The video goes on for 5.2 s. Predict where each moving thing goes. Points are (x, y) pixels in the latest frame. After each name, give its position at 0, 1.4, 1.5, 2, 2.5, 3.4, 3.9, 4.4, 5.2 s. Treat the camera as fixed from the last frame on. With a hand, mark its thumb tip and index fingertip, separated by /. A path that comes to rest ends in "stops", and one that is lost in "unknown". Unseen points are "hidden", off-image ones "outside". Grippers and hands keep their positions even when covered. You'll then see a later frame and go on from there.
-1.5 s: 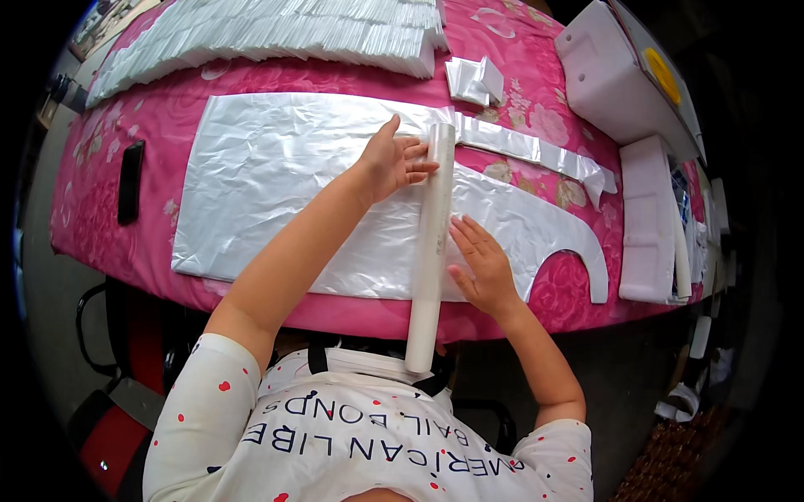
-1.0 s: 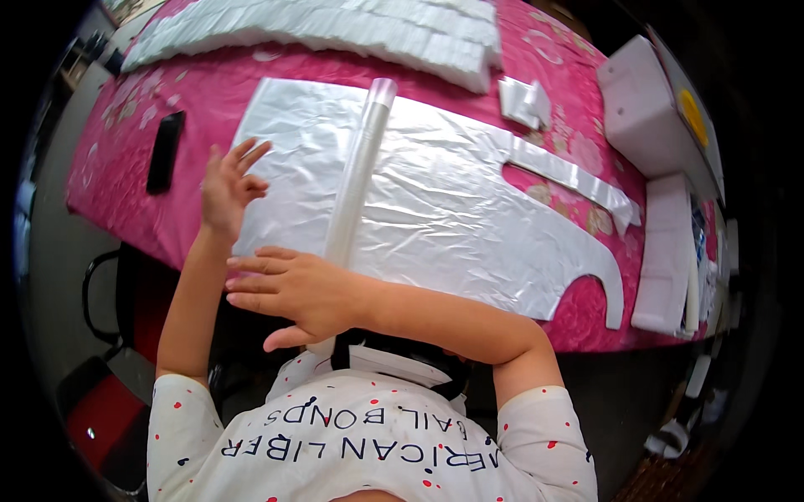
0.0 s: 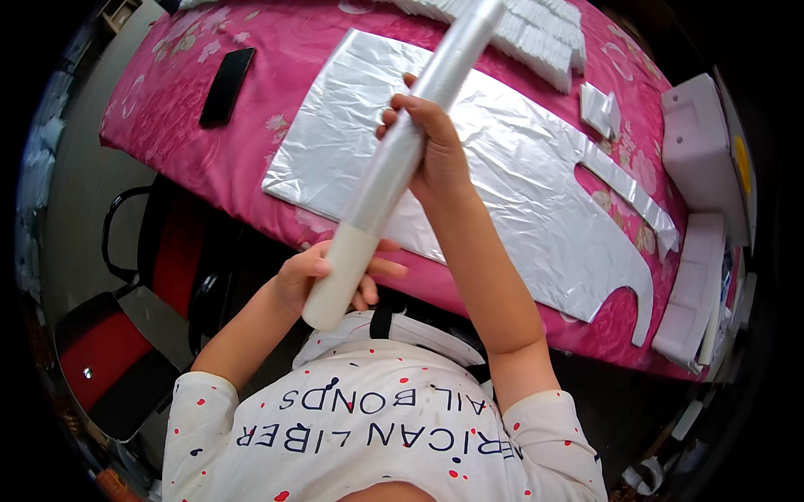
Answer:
white plastic tube: (396, 163) (393, 276) (370, 297) (471, 233) (480, 228) (501, 260) (532, 141) (537, 145) (537, 145)
thin translucent plastic apron: (418, 120) (524, 205) (541, 209) (481, 196) (507, 186) (491, 208) (489, 222) (490, 238) (501, 189)
left hand: (329, 257)/(391, 247) (348, 320)/(348, 320) (326, 332)/(332, 331) (458, 243)/(477, 211) (442, 312)/(467, 258) (437, 309)/(471, 278) (441, 303)/(473, 286) (442, 295)/(471, 282) (485, 252)/(504, 198)
right hand: (409, 98)/(407, 79) (598, 167)/(594, 169) (615, 178)/(612, 178) (548, 138)/(545, 139) (567, 130)/(583, 121) (521, 283)/(521, 253) (543, 164)/(541, 133) (488, 271)/(479, 241) (505, 213)/(502, 227)

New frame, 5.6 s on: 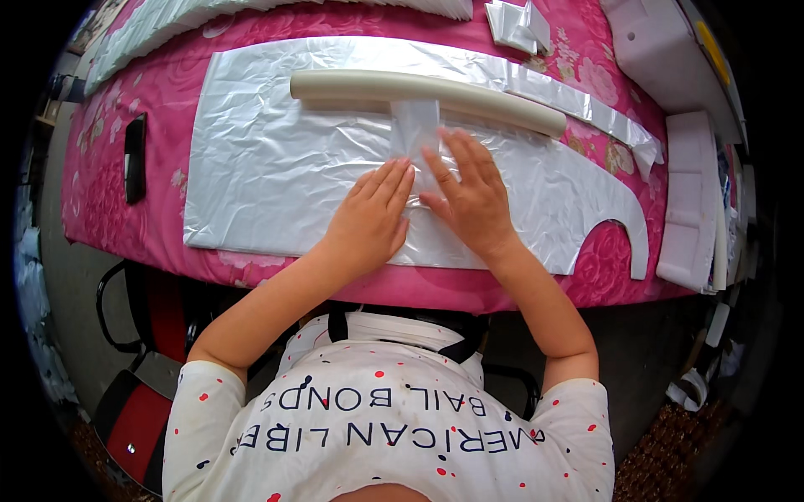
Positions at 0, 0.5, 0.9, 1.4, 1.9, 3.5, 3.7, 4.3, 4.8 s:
white plastic tube: (431, 92) (431, 92) (431, 92) (431, 92) (431, 92) (431, 92) (437, 115) (478, 170) (478, 170)
thin translucent plastic apron: (416, 156) (414, 175) (410, 208) (407, 175) (421, 176) (534, 30) stops
thin translucent plastic apron: (352, 157) (352, 157) (352, 157) (352, 157) (352, 157) (352, 157) (352, 157) (487, 165) (494, 168)
left hand: (401, 219)/(409, 170) (388, 222)/(409, 200) (381, 238)/(398, 206) (393, 194)/(375, 131) (441, 229)/(414, 146) (364, 276)/(363, 215) (406, 219)/(401, 152) (381, 208)/(372, 145) (403, 212)/(395, 148)
right hand: (430, 188)/(431, 150) (439, 203)/(423, 185) (433, 226)/(425, 213) (426, 180)/(438, 199) (432, 193)/(448, 194) (512, 82)/(519, 56) (489, 177)/(496, 138) (609, 171)/(615, 176) (618, 173)/(621, 188)

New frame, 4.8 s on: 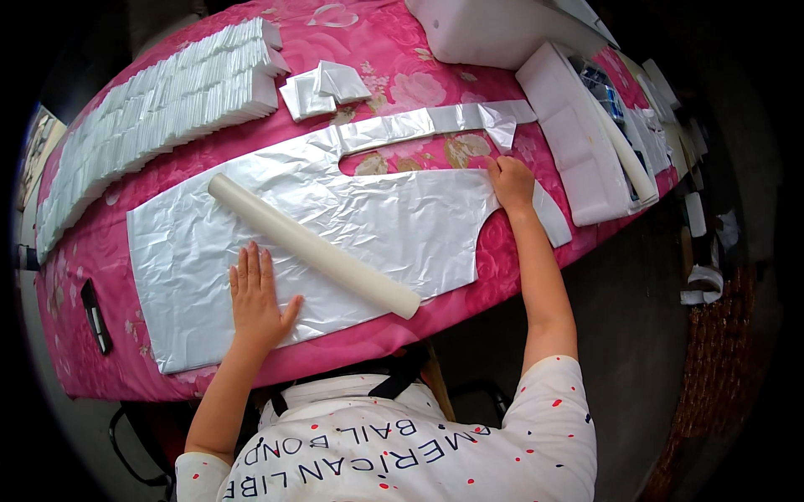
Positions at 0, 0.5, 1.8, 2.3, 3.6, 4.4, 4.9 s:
white plastic tube: (309, 247) (309, 247) (339, 265) (347, 267) (350, 263) (360, 259) (349, 263)
thin translucent plastic apron: (352, 226) (331, 224) (309, 234) (311, 249) (261, 279) (299, 263) (287, 255)
left hand: (295, 297)/(263, 250) (298, 300)/(265, 253) (373, 314)/(361, 254) (391, 310)/(377, 251) (207, 316)/(202, 304) (192, 289)/(194, 292) (184, 299)/(176, 284)
right hand: (487, 159)/(498, 170) (433, 169)/(444, 174) (545, 204)/(549, 194) (442, 248)/(450, 243) (364, 360)/(391, 331) (523, 218)/(522, 221) (379, 364)/(401, 351)

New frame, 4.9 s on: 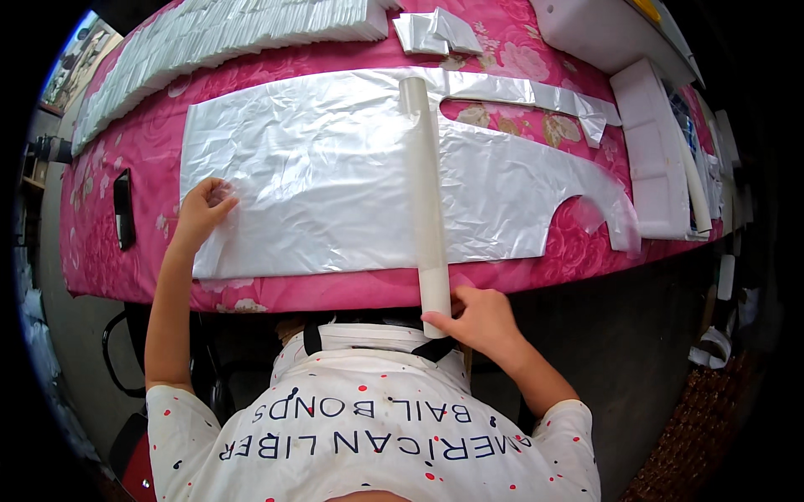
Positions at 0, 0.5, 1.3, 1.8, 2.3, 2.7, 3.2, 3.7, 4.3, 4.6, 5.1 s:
white plastic tube: (427, 203) (432, 205) (432, 201) (432, 201) (432, 201) (432, 201) (430, 203) (418, 208) (247, 217) (214, 204) (211, 206)
thin translucent plastic apron: (358, 182) (348, 177) (352, 169) (354, 173) (332, 160) (313, 171) (297, 175) (303, 172) (229, 190) (205, 174) (185, 182)
left hand: (232, 202)/(227, 186) (404, 219)/(410, 175) (410, 226)/(409, 181) (411, 226)/(411, 182) (414, 227)/(413, 186) (421, 226)/(421, 181) (389, 133)/(391, 111) (351, 88)/(370, 97) (171, 284)/(187, 268) (231, 297)/(198, 276) (233, 310)/(244, 278)
right hand: (431, 314)/(453, 307) (428, 315)/(446, 312) (438, 90)/(427, 103) (614, 99)/(610, 89) (346, 85)/(334, 67) (194, 227)/(191, 198) (416, 222)/(406, 192) (422, 236)/(410, 190) (256, 231)/(239, 214) (198, 234)/(181, 209) (195, 217)/(197, 203)

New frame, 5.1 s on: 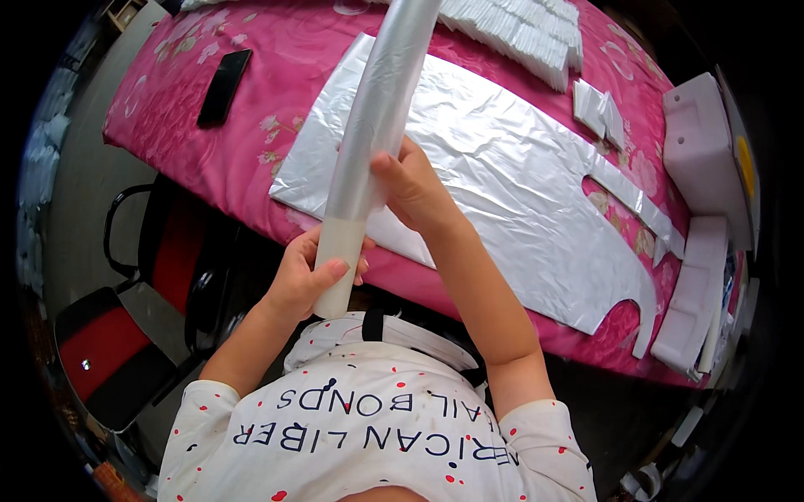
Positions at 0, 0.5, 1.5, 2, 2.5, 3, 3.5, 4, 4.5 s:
white plastic tube: (367, 144) (416, 167) (457, 178) (402, 254) (396, 259) (382, 288) (452, 246) (477, 229) (475, 237)
thin translucent plastic apron: (377, 107) (443, 121) (488, 147) (431, 234) (435, 238) (536, 224) (498, 205) (504, 194) (486, 193)
left hand: (345, 263)/(360, 233) (375, 273)/(416, 242) (414, 222)/(424, 236) (361, 299)/(364, 305) (355, 291)/(366, 312) (335, 319)/(343, 321) (422, 254)/(443, 219) (438, 309)/(470, 260) (445, 323)/(470, 272)
right hand: (373, 149)/(352, 132) (432, 212)/(409, 185) (416, 268)/(428, 247) (542, 194)/(534, 190) (507, 185)/(504, 193) (613, 196)/(609, 197) (572, 158)/(567, 159) (558, 146)/(555, 141) (496, 261)/(498, 225)

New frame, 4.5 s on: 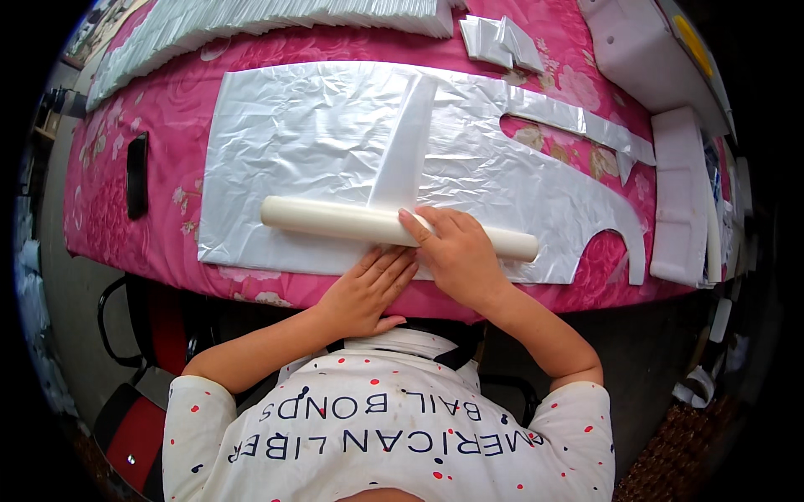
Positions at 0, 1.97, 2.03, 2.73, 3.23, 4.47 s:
white plastic tube: (400, 227) (444, 195) (444, 183) (442, 124) stops
thin translucent plastic apron: (400, 176) (419, 223) (419, 223) (417, 237) (417, 239) (422, 192)
left hand: (404, 321)/(411, 263) (400, 308)/(435, 290) (400, 308)/(435, 289) (392, 312)/(417, 297) (393, 270)/(413, 233) (400, 240)/(416, 199)
right hand: (429, 245)/(413, 209) (485, 222)/(468, 190) (482, 199)/(465, 168) (440, 275)/(413, 252) (438, 255)/(431, 242) (445, 222)/(428, 192)

